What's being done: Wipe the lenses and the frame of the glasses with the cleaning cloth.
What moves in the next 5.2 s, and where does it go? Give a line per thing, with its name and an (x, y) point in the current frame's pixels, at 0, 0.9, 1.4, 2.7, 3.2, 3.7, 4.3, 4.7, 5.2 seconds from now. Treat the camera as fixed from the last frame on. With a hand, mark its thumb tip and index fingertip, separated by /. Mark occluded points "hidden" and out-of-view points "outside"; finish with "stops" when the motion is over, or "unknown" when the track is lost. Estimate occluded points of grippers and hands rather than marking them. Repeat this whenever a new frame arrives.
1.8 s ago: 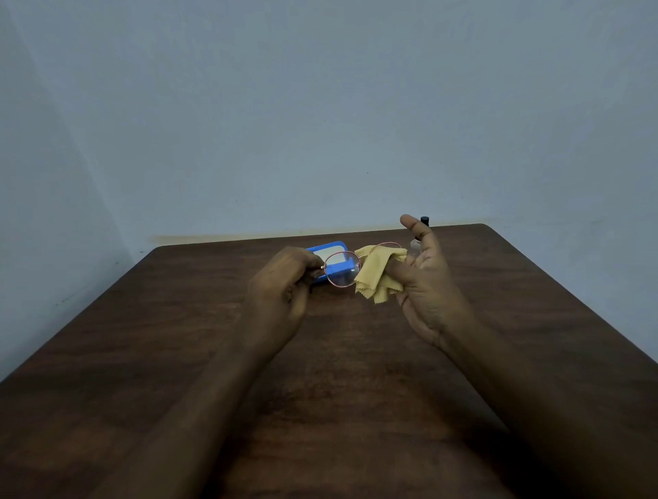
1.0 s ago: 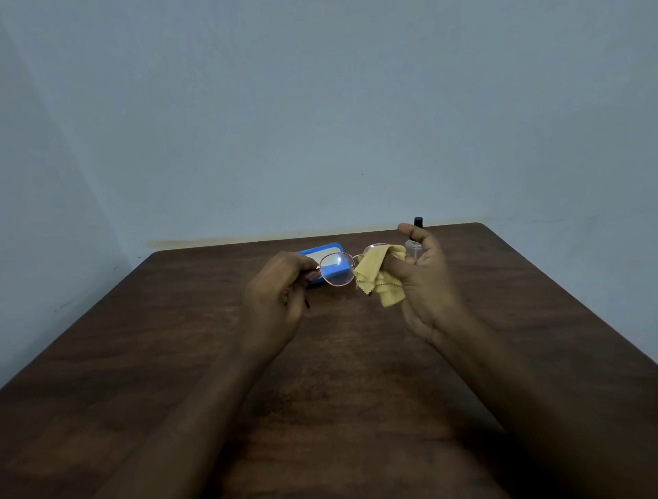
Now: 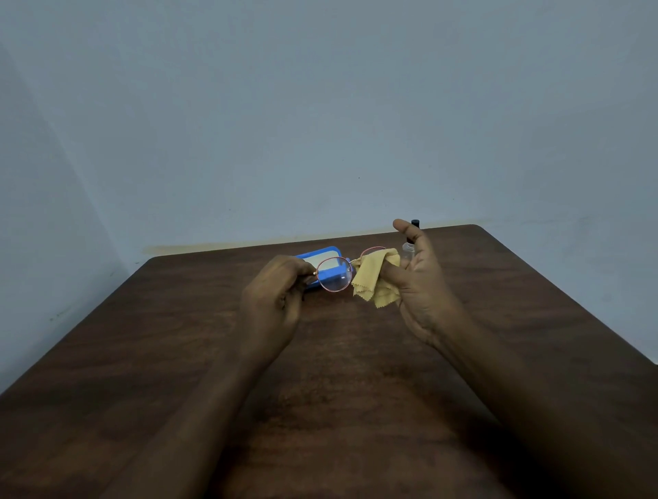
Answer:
thin metal-framed glasses: (355, 262) (339, 248) (347, 254) (336, 245) (347, 257) (338, 254) (337, 259) (329, 265) (325, 257)
yellow cleaning cloth: (375, 277) (388, 278) (370, 283) (415, 249) (395, 254) (382, 263) (385, 268) (379, 270) (374, 266)
left hand: (290, 281)/(303, 274) (294, 265)/(294, 266) (307, 274)/(307, 279) (297, 266)/(297, 271) (306, 271)/(307, 272) (300, 272)/(299, 276) (300, 277)/(303, 276) (362, 274)/(341, 192) (363, 271)/(350, 166)
right hand: (368, 263)/(390, 225) (382, 258)/(395, 241) (361, 274)/(367, 256) (415, 245)/(423, 229) (395, 242)/(394, 237) (396, 236)/(383, 241) (379, 254)/(396, 242) (367, 254)/(389, 243) (366, 255)/(386, 239)

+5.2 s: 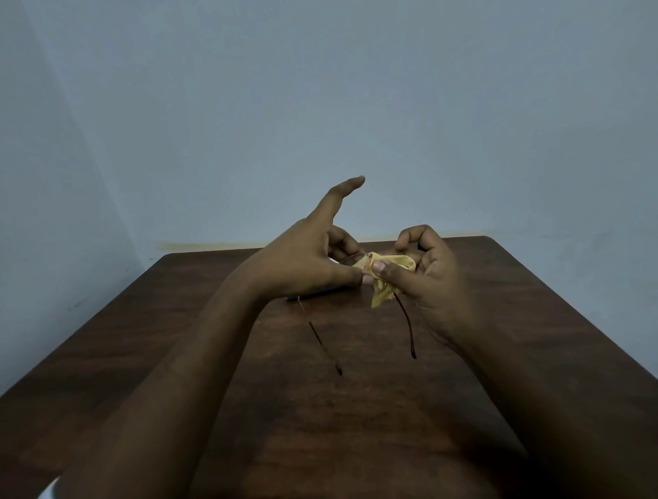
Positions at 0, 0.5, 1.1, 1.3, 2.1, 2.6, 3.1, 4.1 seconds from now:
thin metal-framed glasses: (337, 263) (297, 256) (278, 256) (270, 259) (325, 273) (324, 275) (326, 278) (298, 274)
yellow cleaning cloth: (385, 275) (386, 281) (391, 281) (396, 282) (357, 255) (360, 259) (354, 261) (396, 260)
left hand: (374, 279)/(366, 176) (313, 250)/(282, 178) (290, 245)/(245, 190) (277, 237)/(229, 197) (353, 286)/(308, 217) (351, 285)/(297, 214) (353, 287)/(304, 216) (289, 247)/(283, 238)
right hand: (377, 263)/(397, 249) (378, 267)/(398, 253) (386, 264)/(400, 252) (390, 264)/(396, 259) (383, 266)/(369, 253) (384, 265)/(370, 255) (375, 270)/(364, 258) (399, 261)/(391, 248)

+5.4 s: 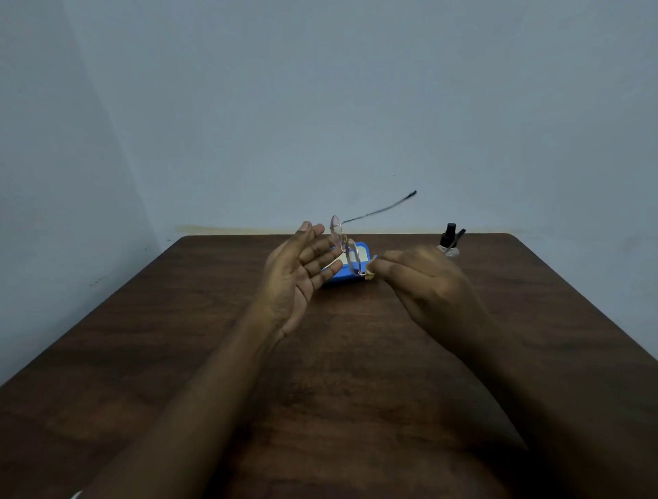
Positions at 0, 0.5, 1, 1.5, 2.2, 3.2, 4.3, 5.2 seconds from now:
thin metal-framed glasses: (347, 243) (371, 246) (358, 268) (346, 273) (351, 269) (346, 265) (324, 267) (326, 278)
yellow cleaning cloth: (369, 275) (408, 236) (390, 249) (405, 238) (399, 262) (410, 258) (442, 252) (431, 258)
left hand: (310, 227)/(324, 233) (332, 235)/(314, 209) (371, 260)/(357, 224) (363, 279)/(337, 206) (366, 285)/(346, 218) (360, 279)/(338, 214) (331, 248)/(308, 205) (338, 261)/(319, 214)
right hand: (394, 268)/(376, 262) (420, 234)/(415, 219) (399, 247)/(395, 231) (413, 239)/(406, 219) (389, 263)/(384, 252) (402, 256)/(400, 244) (443, 235)/(441, 234) (427, 244)/(431, 236)

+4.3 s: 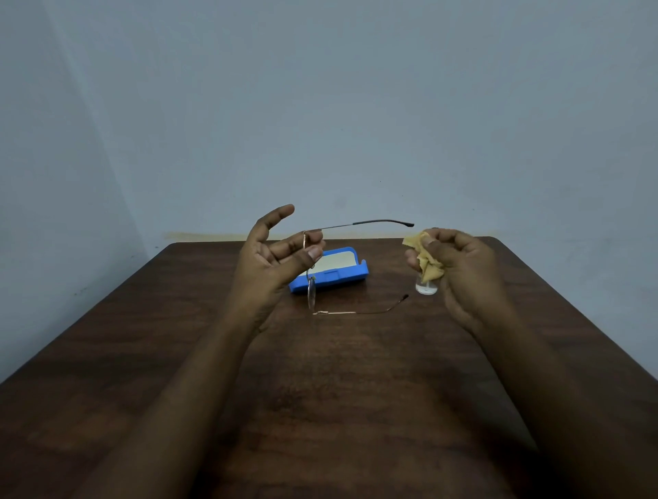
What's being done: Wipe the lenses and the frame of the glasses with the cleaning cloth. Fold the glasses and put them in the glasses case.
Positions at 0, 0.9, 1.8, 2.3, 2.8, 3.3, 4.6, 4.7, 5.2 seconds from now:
thin metal-framed glasses: (311, 273) (313, 283) (286, 265) (275, 265) (280, 269) (318, 303) (367, 269) (368, 264) (362, 247)
yellow cleaning cloth: (425, 256) (414, 262) (415, 273) (368, 326) (376, 345) stops
left hand: (317, 254)/(294, 212) (324, 267)/(305, 221) (288, 237)/(266, 219) (276, 239)/(255, 225) (279, 240)/(276, 237) (335, 270)/(355, 277) (305, 276)/(314, 254) (314, 274)/(322, 256) (313, 258)/(316, 245)
right hand: (425, 240)/(424, 239) (410, 248)/(414, 240) (416, 256)/(406, 255) (383, 321)/(365, 313) (380, 309)/(371, 317) (374, 280)/(367, 251) (408, 249)/(402, 244) (411, 247)/(406, 239) (415, 251)/(408, 237)

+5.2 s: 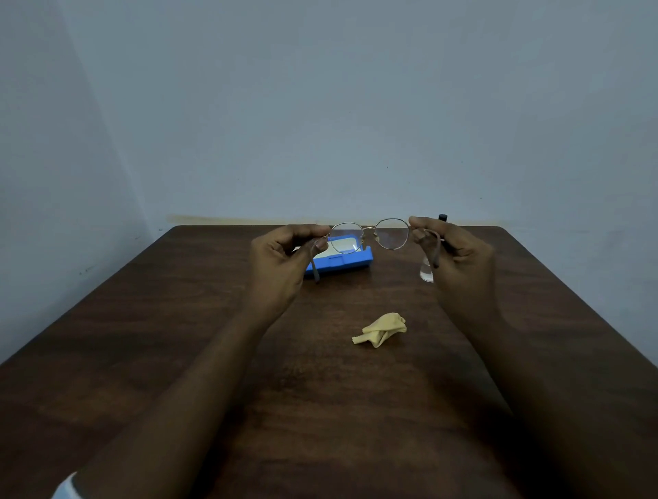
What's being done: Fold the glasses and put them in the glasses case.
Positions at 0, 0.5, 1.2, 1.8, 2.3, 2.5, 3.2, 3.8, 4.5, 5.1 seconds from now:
thin metal-framed glasses: (369, 231) (365, 242) (360, 251) (364, 266) (361, 264) (378, 257) (366, 270) (347, 286) (338, 298) (363, 265)
left hand: (319, 242)/(323, 229) (319, 243)/(327, 232) (320, 249)/(314, 207) (328, 255)/(322, 210) (335, 250)/(326, 213) (329, 248)/(327, 228) (354, 269)/(357, 274) (343, 282)/(342, 290) (336, 294)/(345, 264) (287, 243)/(292, 244)
right hand: (422, 237)/(416, 222) (421, 239)/(412, 229) (408, 244)/(403, 235) (396, 264)/(383, 264) (388, 261)/(381, 263) (384, 259)/(377, 260) (364, 282)/(356, 282) (403, 252)/(395, 253) (363, 312)/(351, 280) (382, 282)/(384, 256)

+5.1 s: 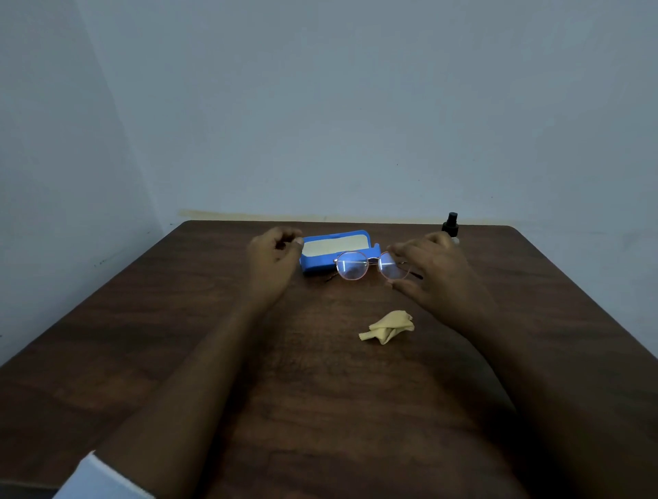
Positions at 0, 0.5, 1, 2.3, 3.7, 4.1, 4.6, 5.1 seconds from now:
thin metal-framed glasses: (372, 261) (390, 242) (381, 256) (360, 287) stops
blue glasses case: (338, 252) (339, 252) (351, 271) (357, 286) stops
left hand: (296, 239)/(301, 239) (311, 264)/(312, 264) (325, 294)/(314, 275) (332, 307)/(333, 264) (331, 307)/(333, 273) (327, 304)/(327, 281) stops
right hand: (390, 279)/(393, 253) (404, 266)/(413, 241) (395, 277)/(400, 250) (377, 296)/(373, 264) (400, 279)/(386, 275) (408, 281)/(393, 276) (400, 283)/(393, 286) (400, 285)/(393, 286)

